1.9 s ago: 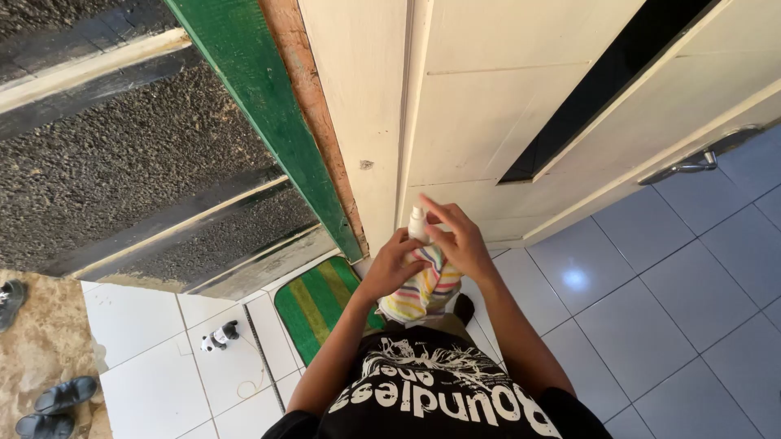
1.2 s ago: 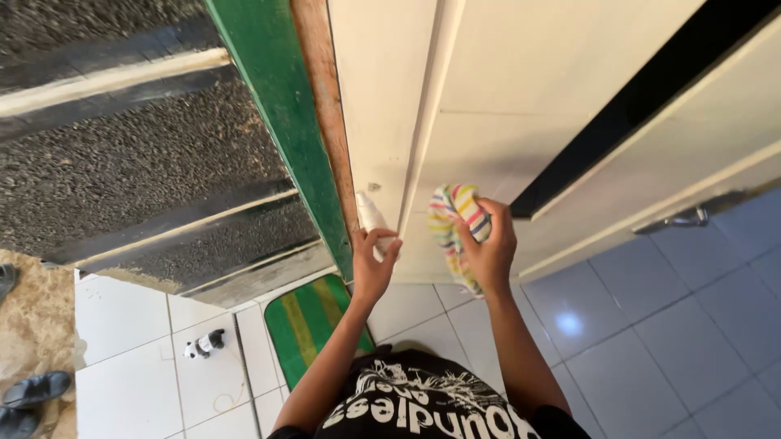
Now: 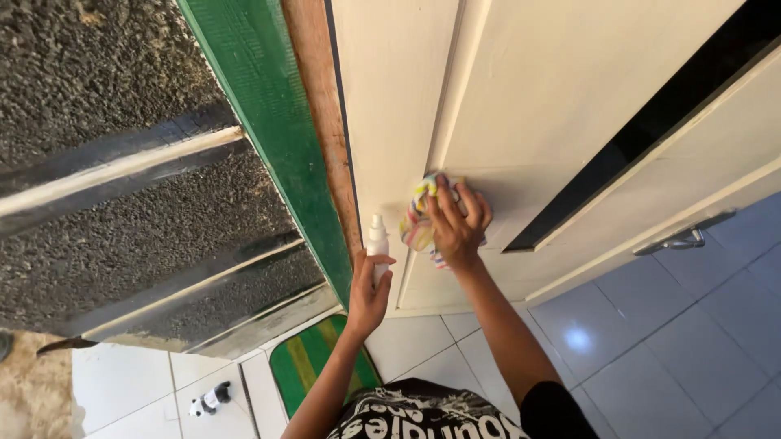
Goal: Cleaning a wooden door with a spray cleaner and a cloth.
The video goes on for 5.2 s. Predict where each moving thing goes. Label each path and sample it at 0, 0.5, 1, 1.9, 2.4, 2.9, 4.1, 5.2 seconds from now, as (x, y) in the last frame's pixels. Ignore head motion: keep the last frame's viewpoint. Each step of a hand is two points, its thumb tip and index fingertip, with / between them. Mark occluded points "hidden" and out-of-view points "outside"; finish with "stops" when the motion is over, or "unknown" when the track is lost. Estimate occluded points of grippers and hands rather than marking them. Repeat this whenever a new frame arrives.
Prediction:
white spray bottle: (377, 248) (364, 240) (359, 243) (440, 209) (513, 87) outside hidden hidden
multicolored striped cloth: (430, 217) (435, 164) (430, 194) (473, 120) outside outside hidden outside
left hand: (388, 274)/(389, 261) (374, 268)/(370, 255) (368, 265)/(346, 228) (455, 227)/(447, 181) (521, 117)/(519, 2) outside unknown
right hand: (435, 203)/(430, 194) (437, 170)/(441, 149) (427, 193)/(434, 175) (452, 156)/(460, 130) outside outside unknown

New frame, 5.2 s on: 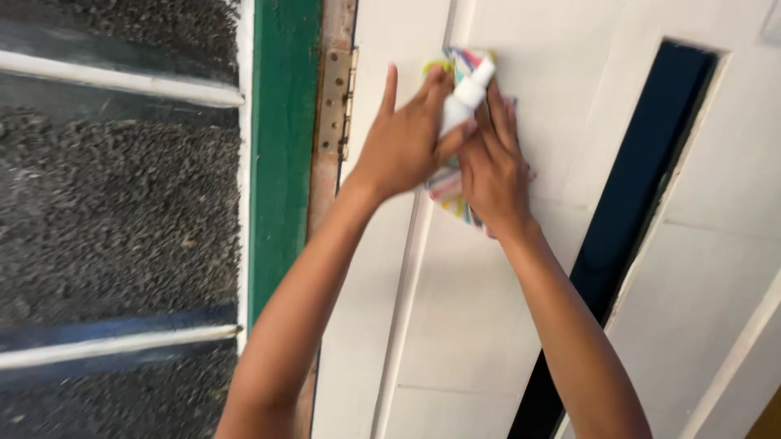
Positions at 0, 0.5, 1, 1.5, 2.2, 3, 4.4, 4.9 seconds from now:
white spray bottle: (464, 100) (423, 275) (355, 309) (318, 401) outside outside outside outside
multicolored striped cloth: (466, 140) (444, 269) (445, 250) (423, 352) outside (428, 342) (424, 380) outside
left hand: (468, 126)/(446, 78) (435, 295)/(415, 244) (376, 320)/(359, 294) (340, 408)/(324, 379) outside outside outside outside
right hand: (464, 136)/(458, 119) (426, 282)/(441, 252) (416, 254)/(410, 216) (386, 366)/(395, 327) outside (412, 333)/(415, 296) (403, 388)/(401, 366) outside

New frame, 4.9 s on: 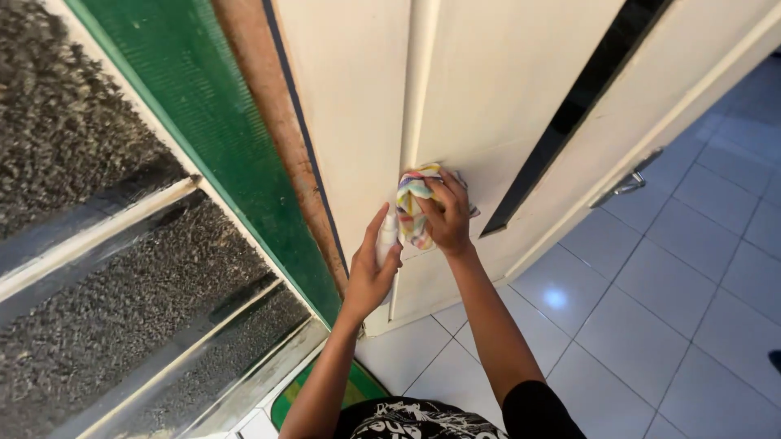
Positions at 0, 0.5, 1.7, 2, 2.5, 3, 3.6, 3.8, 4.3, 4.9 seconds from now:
white spray bottle: (387, 238) (402, 242) (414, 232) (414, 228) (411, 235) (412, 238) (391, 240) (397, 241) (395, 243) (419, 253)
multicolored striped cloth: (422, 204) (496, 176) (450, 193) (463, 191) (481, 183) (479, 181) (432, 197) (465, 187) (421, 198) (515, 158)
left hand: (398, 248)/(384, 206) (414, 246)/(401, 204) (427, 231)/(404, 192) (426, 230)/(404, 191) (422, 235)/(399, 197) (423, 237)/(406, 203) (403, 239)/(384, 207) (409, 241)/(388, 208) (409, 241)/(386, 211) (430, 249)/(406, 220)
right hand: (417, 196)/(417, 187) (507, 176)/(504, 150) (461, 189)/(451, 173) (467, 184)/(455, 175) (488, 175)/(484, 161) (485, 174)/(478, 165) (439, 193)/(426, 180) (473, 183)/(464, 170) (432, 197)/(421, 180) (526, 146)/(519, 132)

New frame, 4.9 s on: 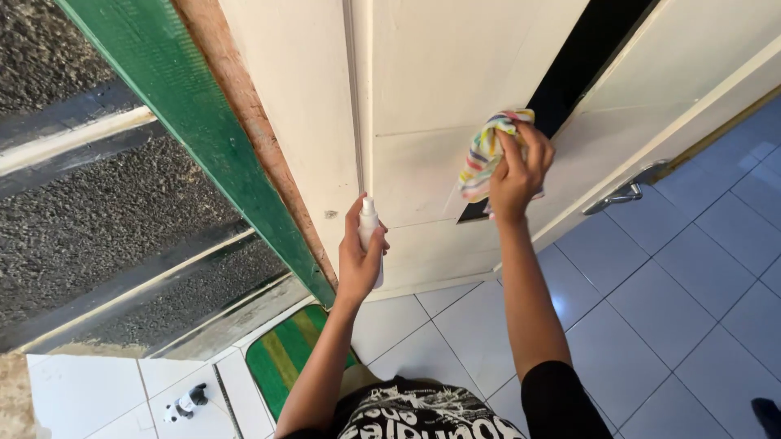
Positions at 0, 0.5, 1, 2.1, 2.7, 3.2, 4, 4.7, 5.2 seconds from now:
white spray bottle: (370, 232) (358, 240) (343, 242) (341, 256) (343, 292) (345, 299) (359, 272) (320, 263) (293, 265)
multicolored striped cloth: (492, 155) (433, 202) (439, 178) (391, 265) (389, 278) (393, 276) (392, 277) (358, 216) (352, 230)
left hand: (381, 229)/(365, 196) (369, 238)/(351, 205) (354, 240)/(338, 207) (351, 255)/(343, 218) (356, 282)/(357, 238) (340, 276)/(363, 239) (371, 265)/(371, 243) (330, 254)/(323, 233) (301, 259)/(291, 238)
right hand: (507, 145)/(501, 128) (425, 213)/(413, 200) (426, 180)/(419, 176) (407, 252)/(403, 238) (406, 243)/(364, 252) (408, 245)/(364, 256) (407, 242)/(377, 239) (376, 204)/(370, 193) (350, 235)/(345, 232)

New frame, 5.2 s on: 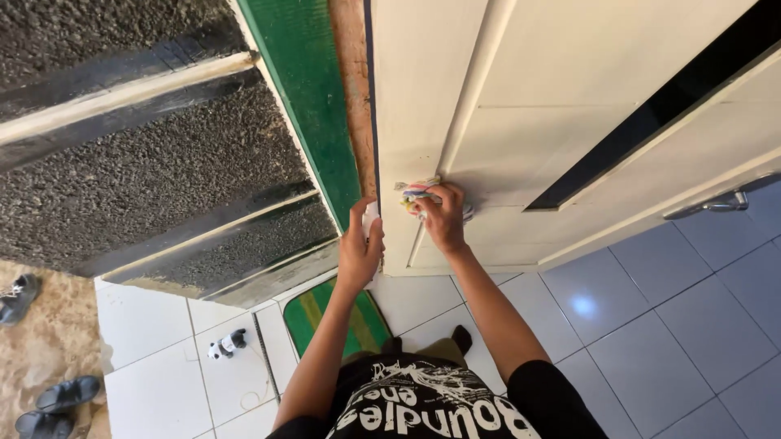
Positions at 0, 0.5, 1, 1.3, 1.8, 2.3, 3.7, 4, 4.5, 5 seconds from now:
white spray bottle: (371, 226) (365, 228) (360, 235) (357, 240) (352, 239) (359, 213) hidden hidden hidden hidden
multicolored striped cloth: (423, 199) (444, 127) (418, 188) (430, 100) (402, 168) (435, 28) hidden hidden hidden hidden
left hand: (380, 221)/(372, 198) (375, 227)/(368, 204) (370, 233)/(364, 212) (366, 235)/(361, 213) (361, 236)/(354, 214) (370, 204)/(362, 174) unknown
right hand: (420, 204)/(418, 200) (425, 138)/(425, 131) (401, 197)/(401, 196) (409, 108)/(409, 104) (394, 190)/(389, 178) (419, 35)/(402, 24) unknown

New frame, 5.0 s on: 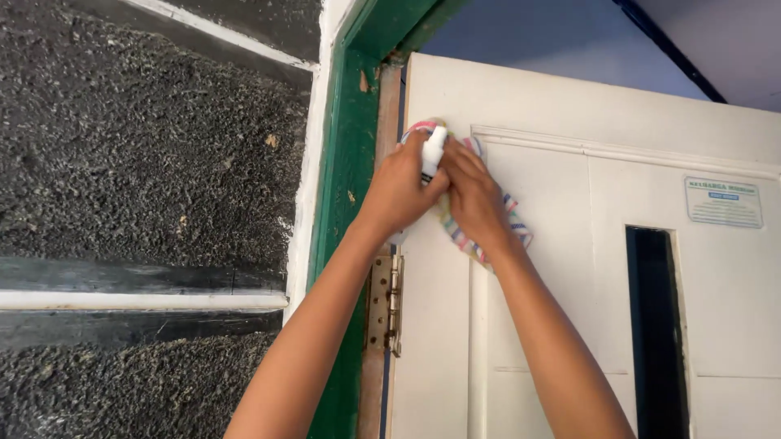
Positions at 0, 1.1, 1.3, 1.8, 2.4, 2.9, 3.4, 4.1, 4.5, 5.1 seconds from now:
white spray bottle: (431, 159) (437, 173) (435, 227) outside outside outside outside outside outside outside
multicolored striped cloth: (466, 193) (474, 193) (468, 237) outside outside outside outside outside outside outside
left hand: (445, 174)/(430, 134) (449, 192)/(436, 156) (448, 251)/(430, 198) outside outside outside outside outside outside outside
right hand: (455, 177)/(438, 153) (466, 192)/(450, 169) (463, 246)/(448, 225) outside outside outside/(410, 426) outside outside outside outside

